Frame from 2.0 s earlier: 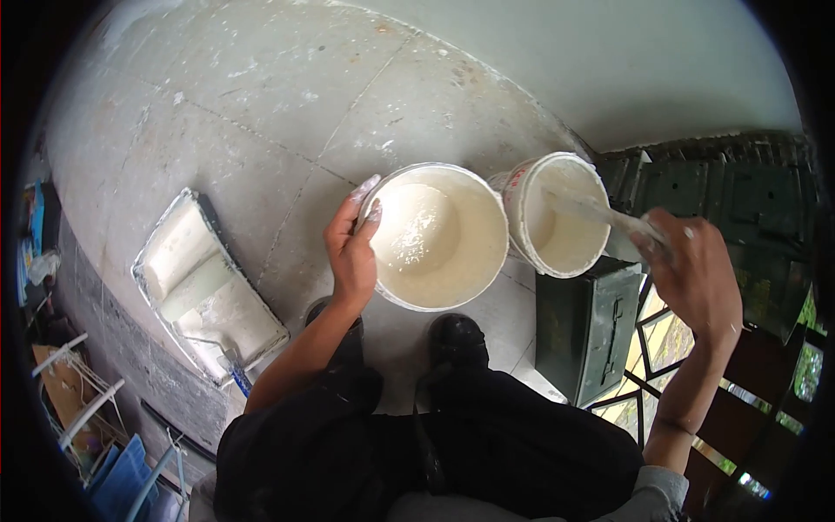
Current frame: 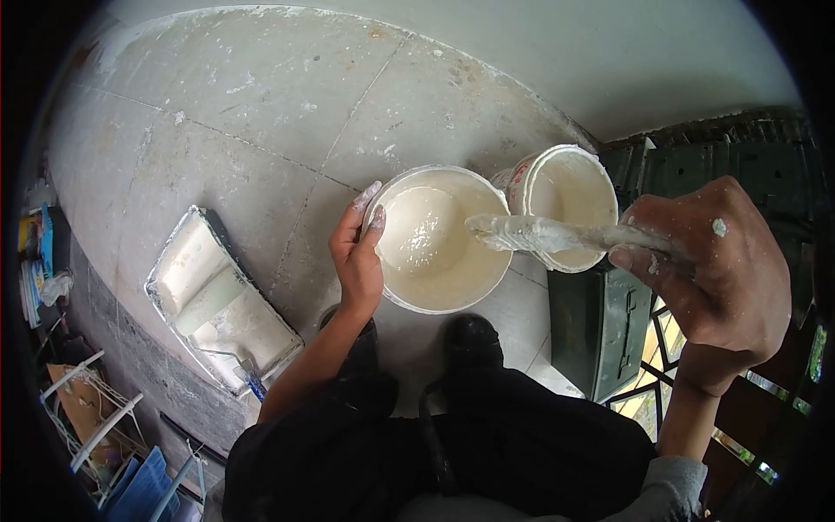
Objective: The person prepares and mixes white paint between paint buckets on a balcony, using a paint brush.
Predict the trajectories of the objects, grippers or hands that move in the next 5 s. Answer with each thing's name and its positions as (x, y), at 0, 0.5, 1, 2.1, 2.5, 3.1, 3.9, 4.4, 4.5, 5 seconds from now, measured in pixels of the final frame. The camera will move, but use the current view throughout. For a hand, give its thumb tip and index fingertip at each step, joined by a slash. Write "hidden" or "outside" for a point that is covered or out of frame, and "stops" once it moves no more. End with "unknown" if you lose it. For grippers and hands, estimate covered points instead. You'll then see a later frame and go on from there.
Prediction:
paint-covered brush: (561, 235) (579, 224) (547, 196) (552, 230) (611, 235) (610, 202) (648, 181) (636, 186) (633, 188) (618, 204)
white paint bucket with red label: (561, 207) (561, 207) (561, 207) (561, 207) (561, 207) (565, 207) (584, 176) (577, 169) stops
right hand: (629, 272)/(634, 230) (637, 243)/(646, 212) (559, 202)/(564, 197) (617, 256)/(621, 213) (647, 258)/(650, 254) (630, 223)/(611, 230) (685, 237)/(663, 229) (671, 250)/(650, 237) (668, 254)/(648, 241) (655, 269)/(637, 263)

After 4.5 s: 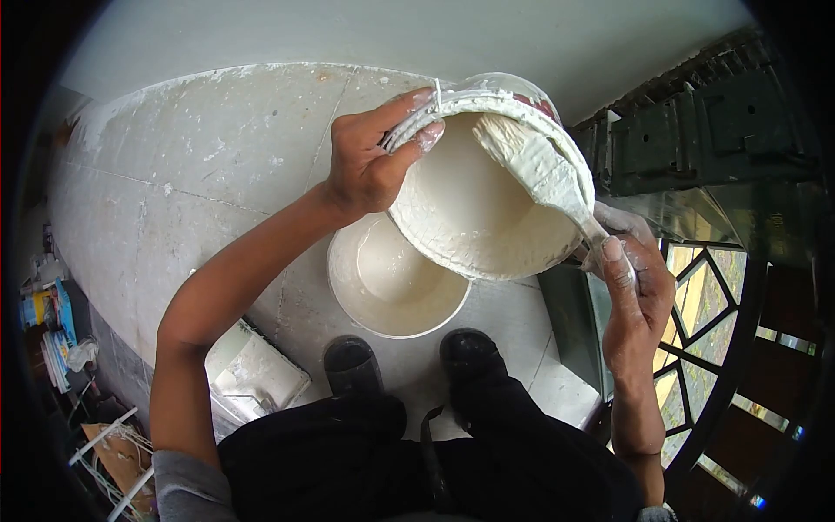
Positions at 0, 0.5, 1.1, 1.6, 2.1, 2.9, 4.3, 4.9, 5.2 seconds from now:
paint-covered brush: (555, 183) (537, 206) (525, 225) (521, 227) (516, 235) (565, 149) hidden (384, 263) (383, 260)
left hand: (430, 134)/(431, 95) (406, 148)/(416, 109) (403, 164)/(409, 122) (402, 164)/(405, 124) (395, 172)/(403, 130) (488, 115)/(494, 99) (354, 213)/(350, 228) (352, 231)/(353, 220) (353, 230)/(353, 220)
right hand: (609, 249)/(589, 236) (590, 271)/(578, 264) (573, 294)/(575, 280) (570, 296)/(574, 281) (569, 303)/(571, 284) (606, 186)/(584, 192) (415, 281)/(422, 281) (399, 272)/(402, 272) (405, 290)/(408, 289)

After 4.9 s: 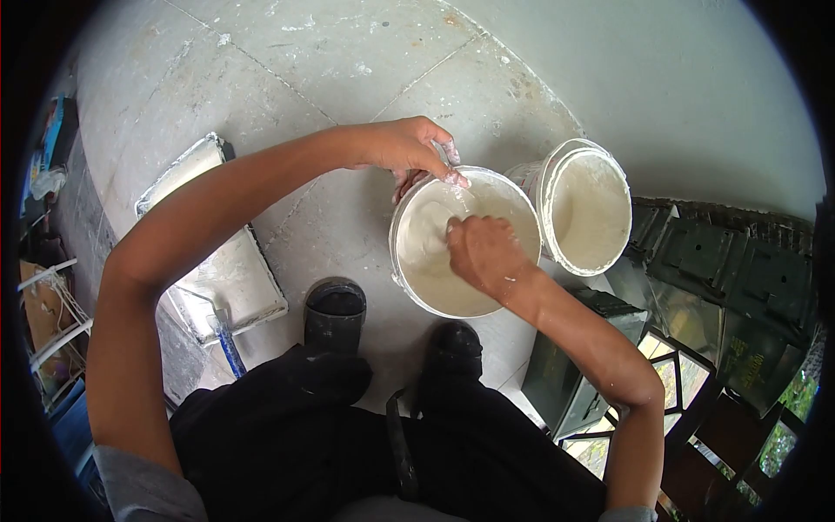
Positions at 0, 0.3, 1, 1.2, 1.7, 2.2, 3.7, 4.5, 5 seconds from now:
paint-covered brush: (451, 230) (451, 227) (450, 220) (449, 218) (441, 221) (432, 225) (406, 198) (427, 186) hidden
wide white mixing bucket: (466, 241) (465, 242) (465, 243) (465, 243) (464, 243) (458, 244) (444, 236) (437, 237) (437, 236)
left hand: (457, 186)/(447, 173) (458, 185)/(448, 173) (456, 184)/(450, 174) (457, 185)/(451, 175) (454, 185)/(451, 175) (449, 182)/(450, 172) (417, 171)/(415, 161) (403, 173)/(410, 131) (391, 169)/(400, 126)
right hand: (464, 247)/(464, 247) (459, 267)/(460, 266) (464, 262)/(466, 264) (462, 246)/(462, 243) (457, 265)/(458, 258) (442, 253)/(442, 250) (413, 235)/(411, 230) (418, 238)/(417, 232) (400, 247)/(401, 239)

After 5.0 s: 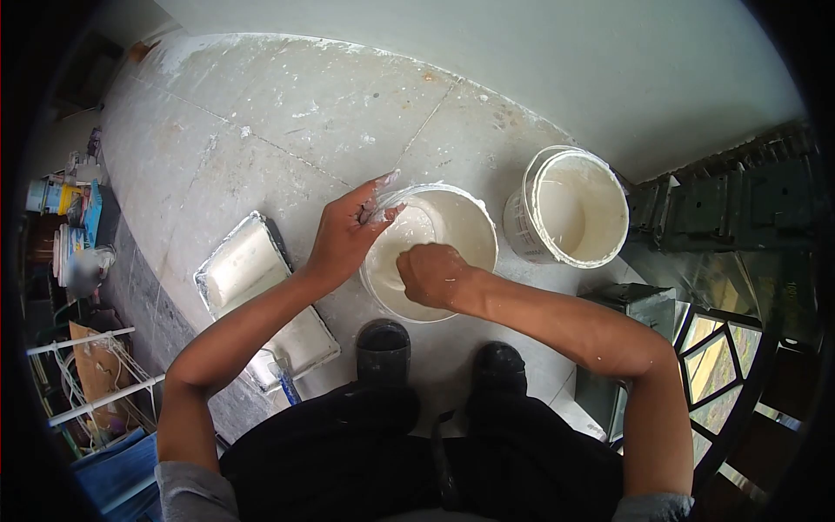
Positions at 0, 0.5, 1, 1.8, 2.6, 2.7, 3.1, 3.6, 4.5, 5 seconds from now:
left hand: (392, 214)/(391, 180) (377, 209)/(384, 181) (390, 210)/(394, 183) (388, 208)/(385, 195) (382, 197)/(385, 176) stops
right hand: (419, 276)/(420, 271) (419, 262)/(416, 257) (414, 287)/(413, 284) (418, 264)/(420, 258) (420, 260)/(422, 255) (414, 272)/(417, 268) (408, 266)/(409, 257) (417, 262)/(419, 255) (404, 255)/(411, 246) (415, 271)/(421, 267)

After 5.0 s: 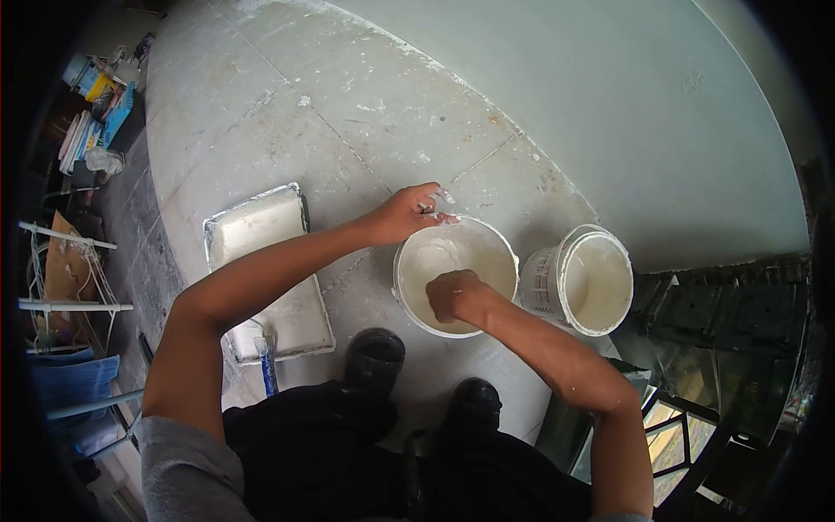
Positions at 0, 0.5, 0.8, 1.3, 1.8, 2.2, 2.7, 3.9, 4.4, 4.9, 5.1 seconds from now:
paint-covered brush: hidden (434, 250) (425, 265) (427, 259) (429, 253) hidden hidden hidden hidden (445, 249) (430, 261)
right hand: (443, 296)/(448, 293) (439, 287)/(434, 279) (435, 290)/(435, 287) (443, 295)/(443, 291) (439, 282)/(440, 276) (442, 278)/(448, 273) (439, 297)/(446, 295) (447, 281)/(448, 275) (439, 293)/(442, 291) (439, 278)/(447, 275) (438, 279)/(439, 278)

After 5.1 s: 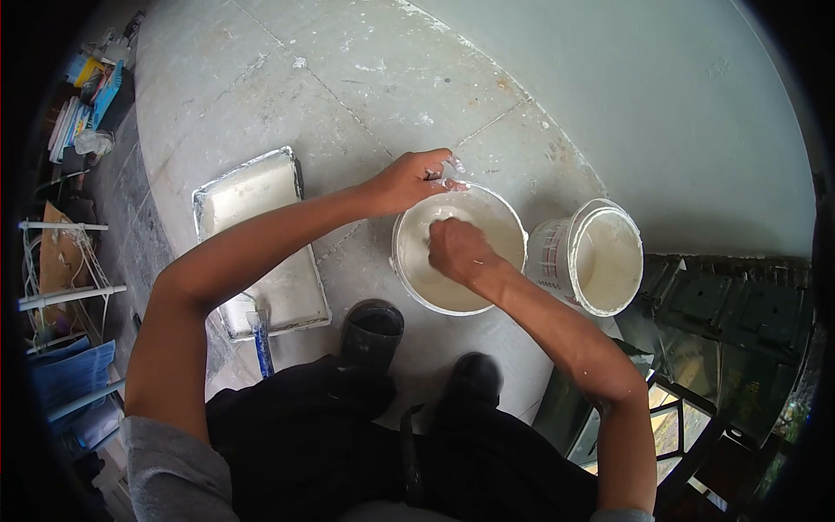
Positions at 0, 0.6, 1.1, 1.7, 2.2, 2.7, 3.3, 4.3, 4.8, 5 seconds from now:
paint-covered brush: (433, 230) hidden hidden hidden hidden hidden (434, 221) hidden hidden (439, 258)
left hand: (449, 187)/(452, 175) (450, 186)/(451, 174) (454, 187)/(450, 177) (451, 187)/(452, 176) (449, 186)/(451, 173) (451, 187)/(452, 176) (453, 190)/(457, 177) (451, 189)/(454, 176) (449, 186)/(453, 175) (437, 172)/(435, 164)
right hand: (441, 250)/(443, 248) (441, 260)/(443, 256) (454, 247)/(454, 244) (446, 235)/(448, 231) (439, 267)/(440, 261) (455, 246)/(461, 242) (440, 250)/(441, 243) (446, 240)/(451, 235) (439, 267)/(443, 263) (443, 259)/(454, 253)

